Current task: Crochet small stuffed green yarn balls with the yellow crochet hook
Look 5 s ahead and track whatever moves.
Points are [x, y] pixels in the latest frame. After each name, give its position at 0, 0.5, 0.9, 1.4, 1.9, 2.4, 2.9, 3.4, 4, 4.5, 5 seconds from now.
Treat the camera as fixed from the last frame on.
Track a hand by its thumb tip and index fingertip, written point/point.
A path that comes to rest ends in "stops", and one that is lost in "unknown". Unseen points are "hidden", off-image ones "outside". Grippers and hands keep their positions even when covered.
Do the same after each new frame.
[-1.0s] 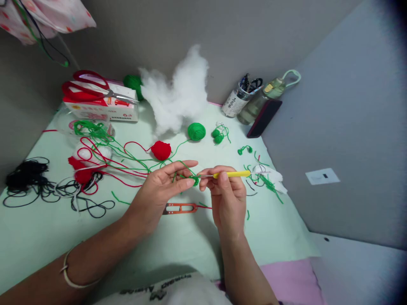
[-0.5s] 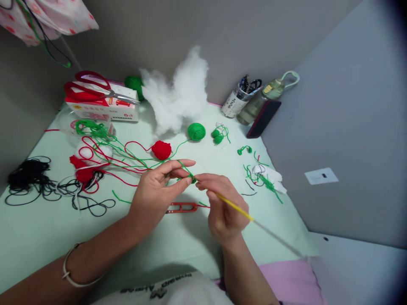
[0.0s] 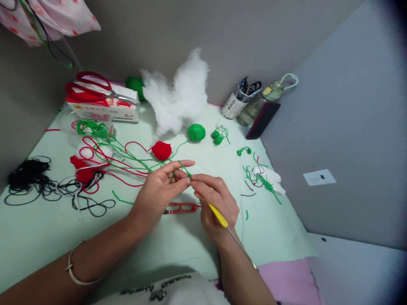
yellow crochet hook: [219, 217] [238, 184] [231, 181] [232, 174] [233, 173] [237, 181] [230, 181] [240, 177] [209, 220] [214, 212] [235, 183]
small green crochet piece with yarn: [189, 177] [190, 178] [195, 180] [194, 182] [194, 186] [191, 177] [197, 182] [195, 182] [196, 180] [193, 177] [197, 181]
left hand: [194, 177]/[194, 164] [192, 172]/[193, 156] [196, 175]/[197, 159] [197, 176]/[200, 163] [198, 179]/[204, 167] [195, 172]/[193, 155] [200, 181]/[199, 161] stops
right hand: [202, 191]/[190, 187] [223, 179]/[212, 176] [213, 177]/[203, 175] [222, 170]/[214, 172] [226, 169]/[216, 175] [219, 178]/[207, 175] [213, 176]/[206, 172] [226, 176]/[215, 176] [201, 193]/[190, 185] [200, 189]/[193, 177] [215, 178]/[206, 175]

